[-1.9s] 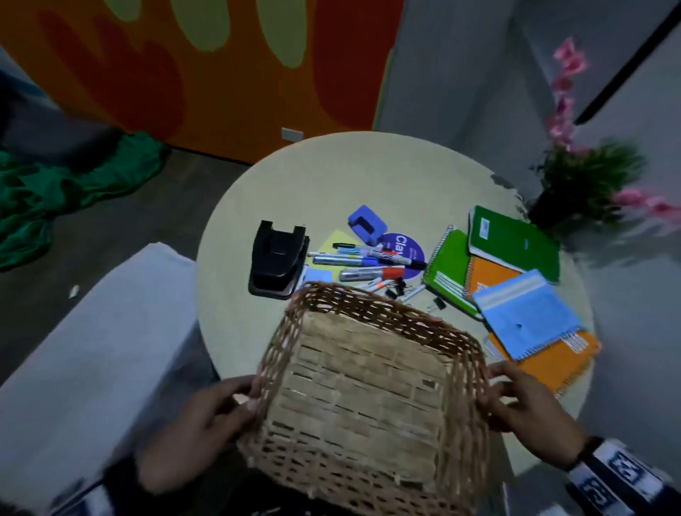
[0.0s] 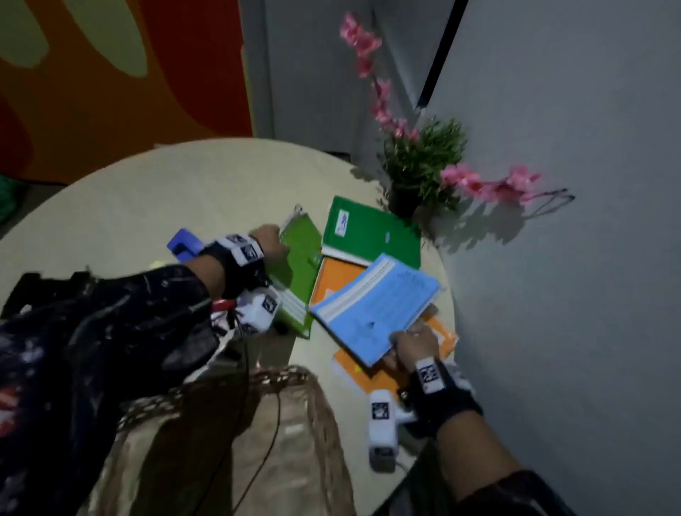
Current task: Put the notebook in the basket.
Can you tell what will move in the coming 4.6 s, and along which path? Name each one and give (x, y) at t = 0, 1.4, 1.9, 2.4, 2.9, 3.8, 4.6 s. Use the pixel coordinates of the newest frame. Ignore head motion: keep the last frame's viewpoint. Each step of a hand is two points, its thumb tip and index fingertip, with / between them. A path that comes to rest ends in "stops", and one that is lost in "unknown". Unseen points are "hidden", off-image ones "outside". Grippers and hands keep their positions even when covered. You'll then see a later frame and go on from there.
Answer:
light green spiral notebook: (296, 271) (223, 508) (223, 508) (223, 508) (223, 508) (223, 508) hidden
light blue spiral notebook: (376, 306) (296, 430) stops
dark green notebook: (372, 236) (372, 236) (378, 246) (339, 197) (287, 461) (273, 385) (226, 406)
orange spiral notebook: (388, 364) (390, 362) (396, 385) (458, 429) (482, 420) (248, 485) (221, 503)
left hand: (286, 250)/(276, 247) (230, 334)/(237, 321) (360, 250)/(333, 256) (309, 195)/(305, 176) (224, 415)/(248, 376) (212, 465)/(197, 401) outside/(171, 419)
right hand: (396, 340)/(393, 332) (400, 395)/(418, 390) (352, 425)/(388, 419) (483, 467)/(494, 433) (536, 471)/(549, 435) (293, 515)/(324, 460) outside/(299, 450)

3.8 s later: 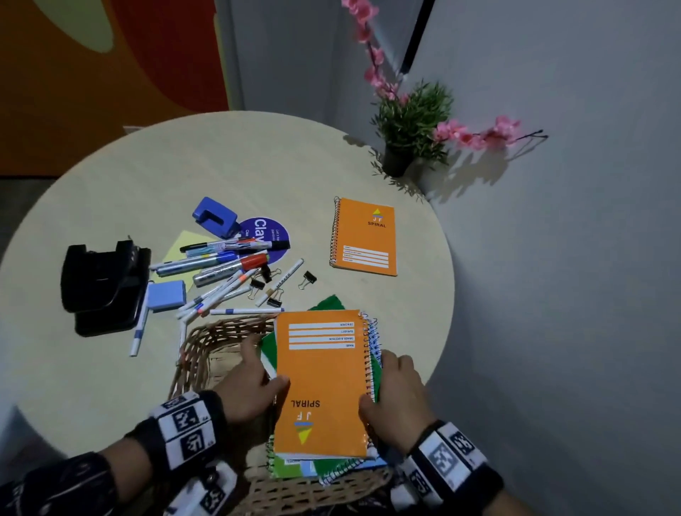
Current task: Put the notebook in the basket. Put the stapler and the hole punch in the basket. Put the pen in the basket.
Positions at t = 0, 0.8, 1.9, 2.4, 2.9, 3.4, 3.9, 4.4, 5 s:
dark green notebook: (328, 307) (304, 321) (281, 328) stops
orange spiral notebook: (321, 383) (306, 395) (253, 358) stops
orange spiral notebook: (365, 236) (365, 236) (370, 216) (344, 391) (334, 389) stops
large black hole punch: (105, 287) (105, 287) (88, 281) (74, 359) (200, 464) (211, 457) (172, 439) stops
small blue hole punch: (215, 217) (215, 217) (215, 217) (215, 217) (215, 217) (204, 216) (181, 222) (206, 388) (205, 380)
left hand: (287, 375)/(260, 333) (282, 417)/(247, 345) (63, 266)/(43, 289) (58, 327)/(58, 330) (210, 418)/(201, 409) (220, 395)/(209, 399) (118, 408)/(137, 416) (154, 301)/(153, 286) (177, 315)/(173, 282)
right hand: (363, 394)/(376, 357) (333, 410)/(353, 357) (392, 211)/(397, 209) (372, 402)/(366, 366) (278, 273)/(279, 245) (220, 226)/(222, 224) (212, 221)/(202, 220) (250, 367)/(241, 375) (287, 264)/(282, 261)

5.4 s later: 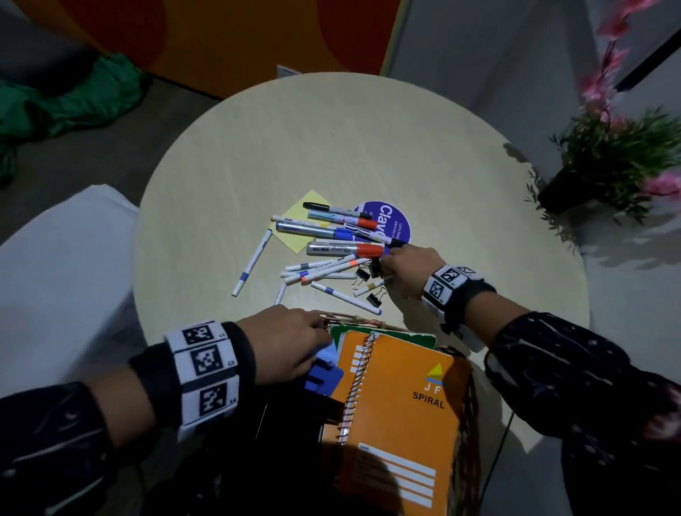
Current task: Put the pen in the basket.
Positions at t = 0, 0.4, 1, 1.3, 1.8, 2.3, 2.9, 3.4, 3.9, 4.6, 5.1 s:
small light blue stapler: (327, 352) (310, 340) stops
silver marker with blue cap: (315, 231) (315, 231) (315, 231) (315, 231) (329, 234) (312, 215) (382, 385) (366, 403) stops
thin white pen with blue band: (252, 263) (252, 263) (263, 236) (286, 197) hidden hidden hidden hidden hidden hidden hidden
red-capped marker and white pens: (340, 257) (334, 256) (334, 262) (325, 268) (310, 280) (320, 256) (430, 429) (392, 419) stops
bunch of thin white pens: (269, 316) (269, 316) (269, 316) (269, 316) (269, 316) (269, 316) (269, 316) (269, 316) (279, 307) (328, 262) (346, 254)
left hand: (317, 352)/(329, 340) (304, 287)/(305, 287) (256, 253)/(251, 245) (280, 219)/(278, 211) (305, 233)/(306, 218) (294, 249)/(286, 238) (391, 415)/(367, 382) (359, 399)/(360, 375) (260, 309)/(260, 300) (315, 272)/(315, 260) (330, 257)/(334, 254)
right hand: (396, 280)/(388, 271) (363, 261)/(356, 251) (351, 264)/(350, 242) (335, 265)/(334, 259) (324, 282)/(320, 265) (334, 267)/(339, 255) (411, 422)/(413, 424) (424, 432)/(424, 406) (359, 294)/(354, 283) (357, 258)/(364, 263) (376, 245)/(373, 232)

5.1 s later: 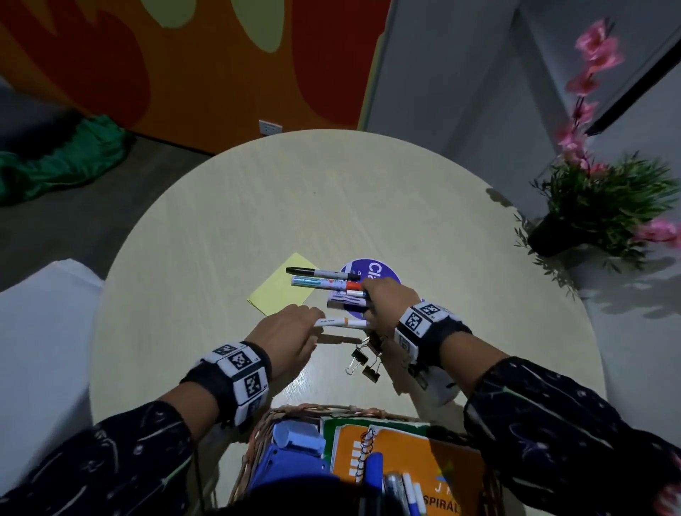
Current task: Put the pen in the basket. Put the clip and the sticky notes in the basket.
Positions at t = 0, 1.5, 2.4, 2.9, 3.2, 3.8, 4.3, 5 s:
bunch of thin white pens: (335, 322) (347, 261) (379, 495) stops
bunch of colored markers: (338, 290) (443, 395) outside stops
bunch of black binder clips: (366, 359) (366, 359) (366, 359) (374, 358) (373, 356) (366, 322) (362, 306) hidden
black binder clip: (421, 370) (421, 370) (421, 370) (415, 357) (407, 367) (367, 366) (379, 344) (378, 330)
yellow sticky notes: (282, 286) (282, 286) (282, 286) (282, 286) (282, 286) (282, 286) (282, 286) (299, 284)
left hand: (318, 331)/(321, 325) (344, 295)/(323, 317) outside/(415, 504) (358, 361)/(373, 351) (367, 358)/(372, 353) (357, 310)/(355, 313) (365, 315)/(358, 304) (292, 311)/(266, 301)
right hand: (367, 309)/(362, 294) (441, 422)/(446, 461) outside (420, 367)/(404, 350) (411, 372)/(400, 363) (370, 392)/(365, 362) (390, 359)/(390, 347) (378, 338)/(377, 326)

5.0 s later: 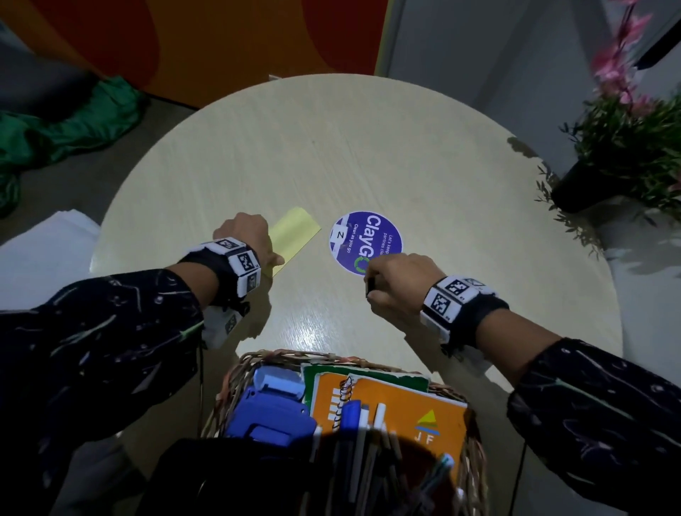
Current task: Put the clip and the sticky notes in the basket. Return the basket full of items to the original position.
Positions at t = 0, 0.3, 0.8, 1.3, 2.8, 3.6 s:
wicker basket: (346, 442) (346, 442) (346, 442) (346, 442) (71, 408) (9, 368)
yellow sticky notes: (291, 235) (289, 232) (354, 432) (405, 500) stops
left hand: (284, 263)/(257, 252) (291, 249)/(283, 247) (351, 451)/(371, 468) (367, 482)/(359, 427) outside outside
right hand: (369, 292)/(370, 280) (417, 321)/(423, 322) (453, 467)/(423, 429) (483, 506)/(456, 470) (120, 398)/(128, 371) (23, 373)/(38, 353)

